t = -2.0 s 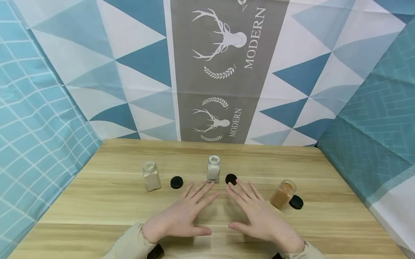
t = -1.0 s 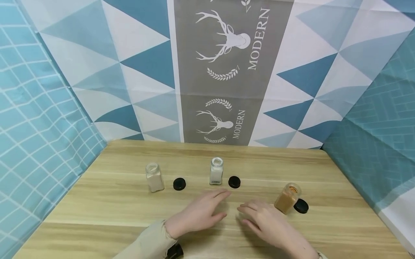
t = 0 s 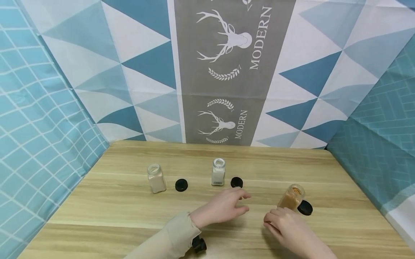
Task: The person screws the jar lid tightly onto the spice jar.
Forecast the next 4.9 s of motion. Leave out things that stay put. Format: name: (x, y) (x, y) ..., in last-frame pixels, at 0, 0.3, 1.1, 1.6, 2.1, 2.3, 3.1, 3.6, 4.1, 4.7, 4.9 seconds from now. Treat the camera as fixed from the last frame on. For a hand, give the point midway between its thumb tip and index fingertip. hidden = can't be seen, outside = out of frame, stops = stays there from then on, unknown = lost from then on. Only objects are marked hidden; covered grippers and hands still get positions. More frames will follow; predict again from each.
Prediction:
black round jar lid: (305, 208) (305, 208) (305, 208) (305, 208) (305, 208) (305, 208) (306, 210) (304, 210) (304, 210) (311, 200) (310, 194)
left hand: (247, 204) (251, 203) (263, 203) (271, 203) (275, 204) (277, 202) (281, 204) (286, 205) (286, 201) stops
right hand: (262, 228) (271, 227) (297, 221) (304, 212) (299, 207) (298, 208) (301, 211) (300, 213) (301, 212) (308, 200) (309, 194)

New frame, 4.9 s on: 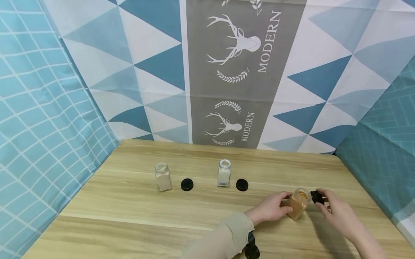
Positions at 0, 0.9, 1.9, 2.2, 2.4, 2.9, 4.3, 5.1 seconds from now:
black round jar lid: (317, 197) (312, 189) (309, 191) (307, 193) (305, 193) stops
right hand: (316, 199) (311, 189) (306, 192) (304, 193) stops

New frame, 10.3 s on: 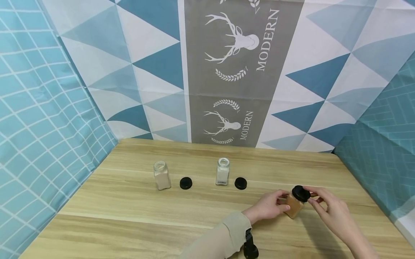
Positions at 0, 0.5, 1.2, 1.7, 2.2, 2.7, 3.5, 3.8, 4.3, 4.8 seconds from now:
right hand: (305, 196) (306, 196) (305, 197) (305, 196) (303, 196) (303, 196) (305, 197) (304, 197) (299, 192) (285, 189)

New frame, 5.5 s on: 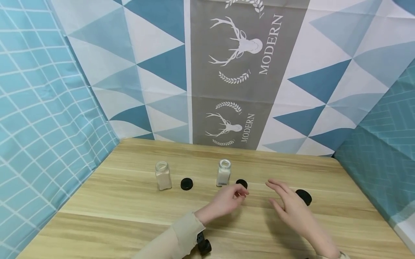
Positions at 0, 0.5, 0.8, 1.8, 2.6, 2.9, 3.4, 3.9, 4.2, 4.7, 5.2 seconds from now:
black round jar lid: (241, 184) (241, 184) (241, 184) (240, 185) (238, 184) (239, 182) (238, 174) (239, 168) (239, 163) (234, 160) (228, 160)
left hand: (244, 199) (221, 193) (214, 187) (215, 174) stops
right hand: (266, 193) (249, 190) (241, 189) (233, 183) (234, 186) (234, 182) (235, 172) (236, 164) (237, 161) (233, 158) (227, 159)

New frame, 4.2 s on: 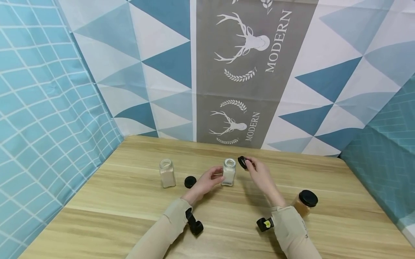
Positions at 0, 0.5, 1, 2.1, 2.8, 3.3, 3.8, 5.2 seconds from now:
black round jar lid: (244, 163) (239, 159) (232, 159) (231, 163) stops
right hand: (242, 160) (238, 157) (231, 158) (227, 164) stops

